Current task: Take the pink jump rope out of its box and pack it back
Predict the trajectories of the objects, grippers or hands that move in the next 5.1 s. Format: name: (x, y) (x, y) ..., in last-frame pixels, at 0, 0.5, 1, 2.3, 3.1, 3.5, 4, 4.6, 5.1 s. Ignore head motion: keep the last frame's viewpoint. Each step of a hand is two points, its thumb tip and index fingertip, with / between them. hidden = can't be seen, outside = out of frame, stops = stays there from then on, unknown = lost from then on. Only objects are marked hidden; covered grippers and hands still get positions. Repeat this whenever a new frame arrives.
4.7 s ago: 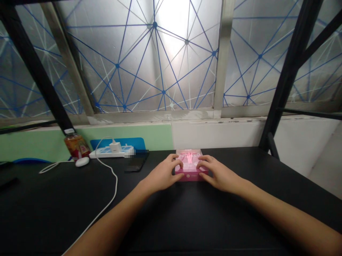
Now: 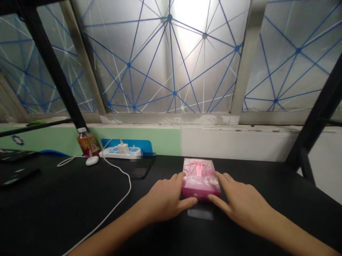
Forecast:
clear plastic box: (200, 178) (200, 178) (202, 180) (207, 179) (207, 163) (208, 166) stops
pink jump rope: (199, 171) (199, 171) (200, 172) (201, 179) (204, 208) (205, 207) (211, 211) (209, 211) (208, 209)
pink and white cardboard insert: (200, 185) (201, 185) (202, 187) (208, 207) (221, 241) outside outside outside outside
left hand: (196, 199)/(188, 177) (185, 198)/(192, 177) (195, 196)/(197, 183) (197, 193)/(199, 183) (197, 166)/(197, 158) (201, 199)/(196, 198) (205, 205)/(201, 199) (204, 204)/(201, 197) (203, 203)/(200, 193)
right hand: (212, 193)/(213, 175) (230, 203)/(217, 182) (223, 194)/(221, 185) (224, 244)/(219, 243) outside (225, 208)/(220, 197) (227, 206)/(221, 197) (227, 205)/(220, 195) (215, 255)/(203, 220)

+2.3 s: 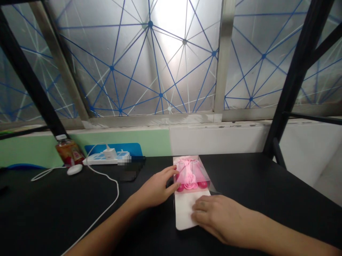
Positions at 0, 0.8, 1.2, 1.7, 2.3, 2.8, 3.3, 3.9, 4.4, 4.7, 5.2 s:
clear plastic box: (191, 173) (190, 158) (189, 160) (189, 160) (189, 160) (189, 160) (189, 160) (188, 162) (188, 166) (192, 172) (191, 172)
pink jump rope: (190, 176) (192, 202) (194, 203) (200, 206) (198, 205) (197, 204) (197, 200) (195, 208) (194, 195) (193, 186) (193, 187)
pink and white cardboard insert: (191, 198) (195, 219) (198, 229) (198, 229) (198, 229) (196, 229) (197, 229) (194, 229) (196, 221) (195, 211) (191, 213)
left hand: (179, 185)/(182, 176) (180, 162)/(181, 154) (183, 190)/(179, 190) (186, 194)/(183, 191) (185, 193)/(184, 188) (184, 193)/(183, 186) (174, 175)/(175, 168) (177, 178)/(180, 170) (176, 178)/(182, 173) (176, 185)/(185, 178) (175, 186)/(185, 179)
right hand: (200, 223)/(197, 225) outside (203, 195)/(199, 186) (204, 192)/(200, 185) (205, 191)/(200, 184) (194, 236)/(184, 208) (195, 224)/(183, 206) (191, 246)/(183, 226) (190, 223)/(185, 210) (191, 208)/(185, 197) outside/(188, 248)

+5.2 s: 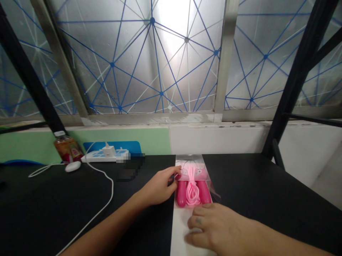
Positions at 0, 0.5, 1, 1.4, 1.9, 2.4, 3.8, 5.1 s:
clear plastic box: (192, 169) (192, 171) (192, 171) (192, 174) (192, 174) (193, 176) (191, 174) (191, 177)
pink jump rope: (192, 186) (190, 174) (190, 175) (191, 174) (191, 172) (192, 170) (191, 168) (191, 171)
pink and white cardboard insert: (192, 210) (191, 197) (191, 196) (193, 190) (194, 188) (194, 182) (191, 180) (191, 183)
left hand: (175, 183)/(185, 176) (177, 183)/(185, 175) (181, 185)/(183, 178) (184, 195)/(185, 176) (184, 200)/(186, 177) (183, 189)/(186, 180) (178, 187)/(182, 181) (180, 190)/(187, 180)
right hand: outside/(188, 245) (196, 231)/(188, 213) (205, 242)/(189, 218) (204, 192)/(202, 170) (205, 187)/(203, 171) (209, 186)/(205, 181) (204, 193)/(199, 188) (207, 188)/(200, 185)

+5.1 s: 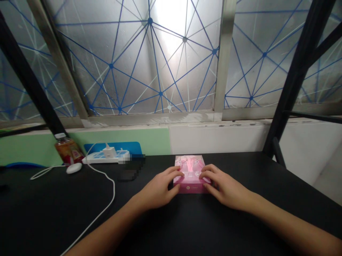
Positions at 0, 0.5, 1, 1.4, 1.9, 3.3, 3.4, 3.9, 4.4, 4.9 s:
clear plastic box: (190, 174) (191, 176) (191, 176) (194, 173) (191, 165) (188, 163) (188, 163) (188, 163) (191, 162) (189, 166)
pink jump rope: (190, 168) (191, 170) (190, 177) (194, 179) hidden (197, 209) (197, 209) (193, 207) (198, 205) (195, 203)
pink and white cardboard insert: (190, 180) (192, 182) (193, 195) (194, 203) hidden (199, 231) (199, 231) (195, 231) (199, 229) (198, 230)
left hand: (179, 186)/(186, 177) (179, 189)/(187, 179) (181, 185)/(185, 180) (183, 180)/(186, 174) (181, 171)/(182, 167) (182, 198)/(182, 189) (182, 198)/(182, 188) (183, 197)/(182, 186) (180, 177)/(182, 169) (176, 179)/(180, 178)
right hand: (206, 184)/(199, 182) (208, 188)/(202, 182) (206, 208)/(200, 182) (210, 235)/(204, 240) unknown

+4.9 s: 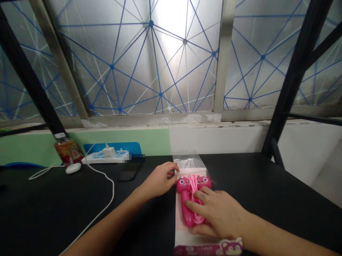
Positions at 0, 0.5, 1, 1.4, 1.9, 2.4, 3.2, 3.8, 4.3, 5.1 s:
clear plastic box: (189, 164) (190, 168) (191, 168) (192, 170) (192, 172) (191, 174) (189, 173) (191, 174) (191, 173) (189, 175)
pink jump rope: (194, 197) (192, 189) (193, 181) (191, 173) (191, 174) (190, 167) stops
pink and white cardboard insert: (197, 222) (196, 210) (194, 205) (193, 195) (193, 190) (191, 180) (189, 179) stops
left hand: (177, 176)/(181, 175) (175, 182)/(180, 181) (178, 179)/(185, 170) (178, 181)/(185, 176) (179, 181)/(184, 177) (177, 183)/(182, 177) (177, 184)/(181, 179) (183, 186)/(184, 179) (182, 186)/(187, 176) (172, 186)/(182, 179)
right hand: (192, 235)/(186, 204) (191, 213)/(186, 195) outside/(187, 238) (194, 228)/(188, 213) (204, 194)/(199, 174) (207, 186)/(203, 179) (202, 204)/(196, 191) (206, 186)/(200, 179) (205, 187)/(195, 185) (202, 188)/(195, 178)

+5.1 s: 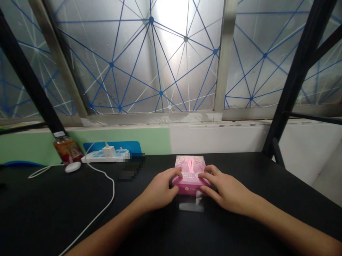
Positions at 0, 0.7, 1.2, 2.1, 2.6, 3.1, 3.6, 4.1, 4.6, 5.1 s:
clear plastic box: (191, 175) (193, 176) (194, 177) (197, 174) (195, 170) (196, 159) (192, 160) (192, 160) (192, 160) (192, 157)
pink jump rope: (191, 168) (192, 169) (192, 170) (197, 176) (197, 178) (205, 206) (202, 208) (200, 208) (200, 207) (201, 198)
pink and white cardboard insert: (191, 181) (194, 183) (195, 184) (198, 195) (197, 203) (206, 227) (203, 230) (203, 230) (203, 230) (204, 222)
left hand: (173, 187)/(184, 179) (183, 185)/(188, 180) (183, 184)/(188, 181) (185, 188)/(190, 179) (186, 178)/(189, 172) (185, 165)/(187, 159) (190, 195)/(187, 189) (183, 198)/(183, 189) (187, 195)/(186, 185) (184, 177)/(186, 170)
right hand: (205, 189)/(198, 178) (209, 183)/(202, 178) (208, 185)/(208, 183) (209, 215)/(196, 209) (213, 248)/outside (226, 255)/outside (210, 197)/(207, 188) (209, 196)/(206, 188) (203, 204)/(198, 187) (200, 229)/(188, 207)

